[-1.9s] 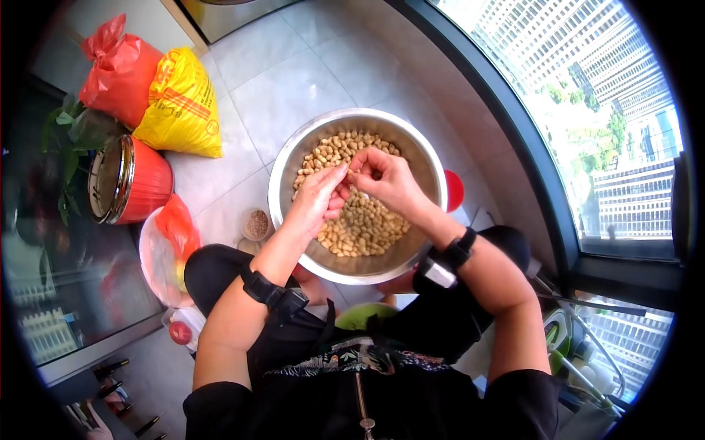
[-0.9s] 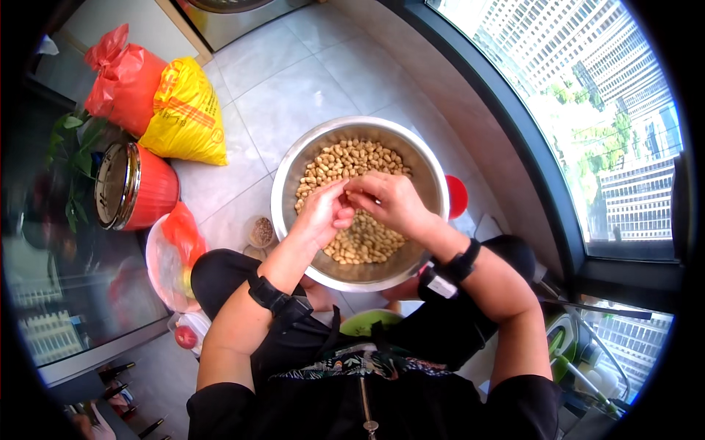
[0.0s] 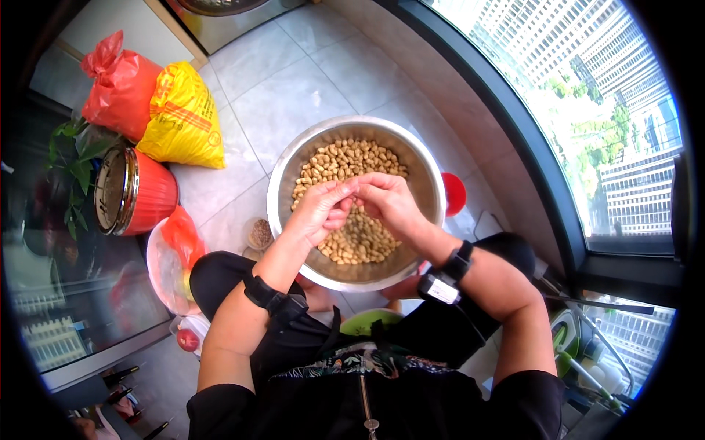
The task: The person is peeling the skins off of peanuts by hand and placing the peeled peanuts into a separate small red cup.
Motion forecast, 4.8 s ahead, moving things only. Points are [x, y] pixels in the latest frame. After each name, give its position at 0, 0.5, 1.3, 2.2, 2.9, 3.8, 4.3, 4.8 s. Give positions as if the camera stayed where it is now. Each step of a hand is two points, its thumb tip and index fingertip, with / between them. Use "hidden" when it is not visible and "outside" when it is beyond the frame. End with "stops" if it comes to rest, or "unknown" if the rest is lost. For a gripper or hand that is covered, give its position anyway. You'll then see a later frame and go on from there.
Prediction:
peanut: hidden hidden hidden hidden [350, 180] [357, 180] [362, 176] [365, 175]
right hand: [358, 186]/[351, 187] [361, 177]/[353, 183] [377, 178]/[369, 181] [396, 208]/[399, 205] [357, 181]/[361, 175] [355, 174]/[360, 178] [367, 166]/[365, 172] [366, 169]/[366, 179]

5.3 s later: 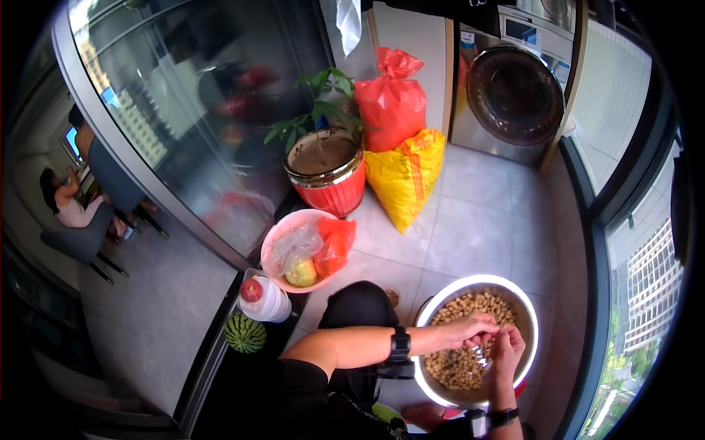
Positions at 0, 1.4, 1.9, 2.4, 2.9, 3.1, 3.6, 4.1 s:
left hand: [499, 328]/[491, 333] [493, 333]/[487, 340] [490, 338]/[486, 345] [483, 337]/[484, 339] [481, 339]/[483, 343] [480, 341]/[484, 345] [479, 335]/[483, 340] [483, 333]/[482, 340]
right hand: [504, 327]/[500, 332] [520, 332]/[516, 329] [526, 335]/[522, 325] [496, 355]/[495, 354] [479, 368]/[479, 369] [480, 368]/[479, 369] [497, 351]/[497, 350] [477, 359]/[483, 358]

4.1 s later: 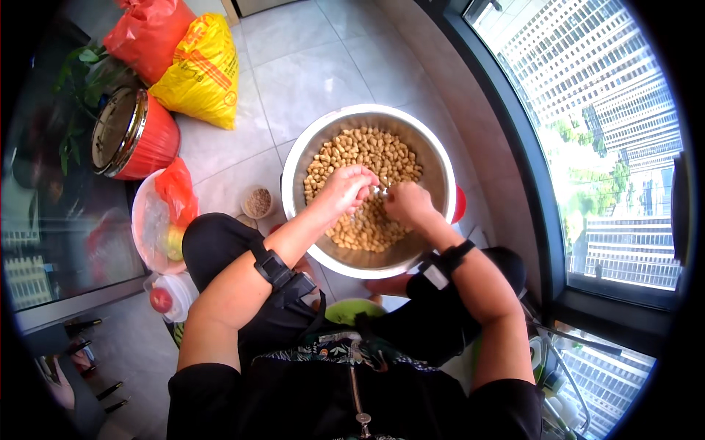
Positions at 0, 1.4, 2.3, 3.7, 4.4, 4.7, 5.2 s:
right hand: [390, 202]/[396, 197] [385, 169]/[384, 173] [391, 177]/[385, 185] [383, 182]/[383, 181] [380, 186]/[390, 192] [380, 182]/[388, 184] [385, 186]/[392, 189]

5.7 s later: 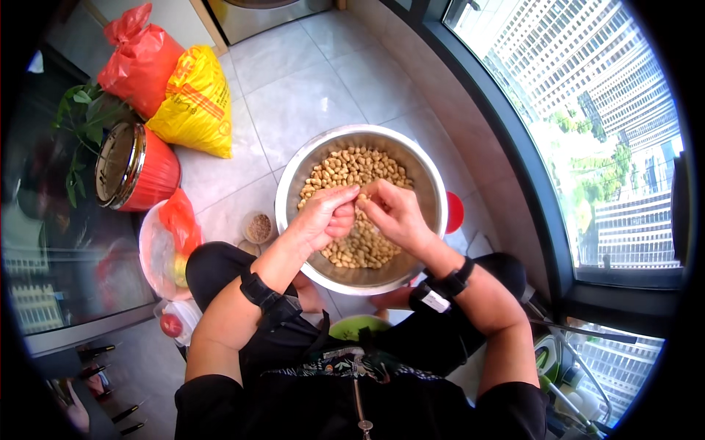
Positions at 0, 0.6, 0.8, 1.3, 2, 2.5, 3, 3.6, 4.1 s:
right hand: [365, 201]/[369, 198] [367, 200]/[376, 200] [368, 204]/[377, 206] [366, 206]/[375, 202] [367, 201]/[366, 191] [374, 191]/[370, 188] [377, 203]/[376, 205] [374, 217]/[376, 215] [368, 193]/[372, 190]

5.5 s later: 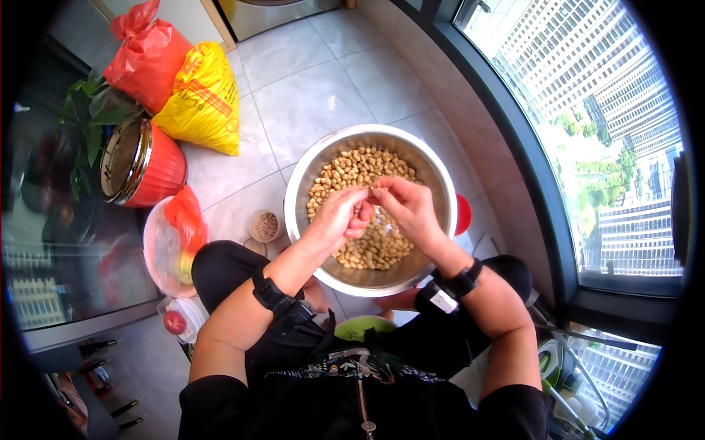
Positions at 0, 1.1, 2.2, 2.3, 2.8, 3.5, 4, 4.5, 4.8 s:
right hand: [377, 192]/[376, 189] [397, 175]/[392, 182] [379, 202]/[384, 205] [378, 202]/[383, 205] [381, 200]/[383, 201] [375, 202]/[376, 204] [423, 174]/[421, 177] [457, 202]/[461, 199] [471, 197]/[472, 194]

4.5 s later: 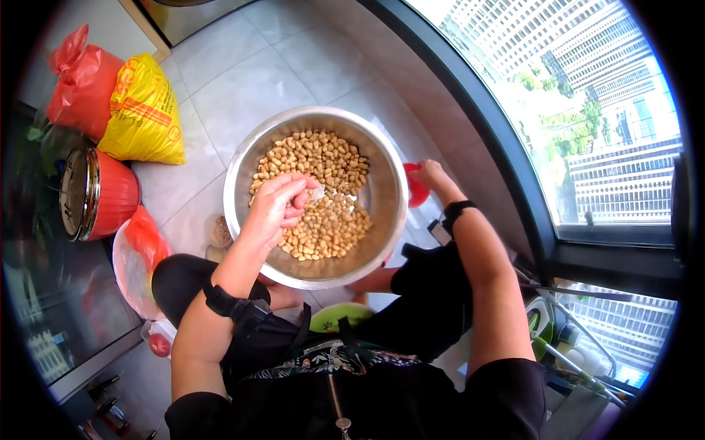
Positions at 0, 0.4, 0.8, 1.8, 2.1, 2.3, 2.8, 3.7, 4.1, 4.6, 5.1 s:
peanut: hidden hidden hidden [326, 184] [314, 186] [313, 188] [314, 190] [311, 186] [299, 185] [302, 186] [306, 178]
left hand: [305, 182]/[315, 186] [302, 179]/[311, 183] [299, 182]/[310, 178] [301, 181]/[312, 186] [305, 180]/[310, 190] [307, 180]/[310, 189] [310, 184]/[310, 193] [304, 180]/[308, 191] [292, 178]/[300, 181] [298, 179]/[305, 182] [305, 175]/[308, 188]
right hand: [416, 172]/[419, 167] [429, 164]/[430, 162] [353, 177]/[347, 175] [335, 187]/[337, 186] [320, 185]/[321, 179] [315, 191]/[320, 183] [315, 194]/[321, 187] [317, 183]/[314, 181] [310, 187]/[305, 176] [309, 185]/[305, 187] [318, 173]/[310, 174]

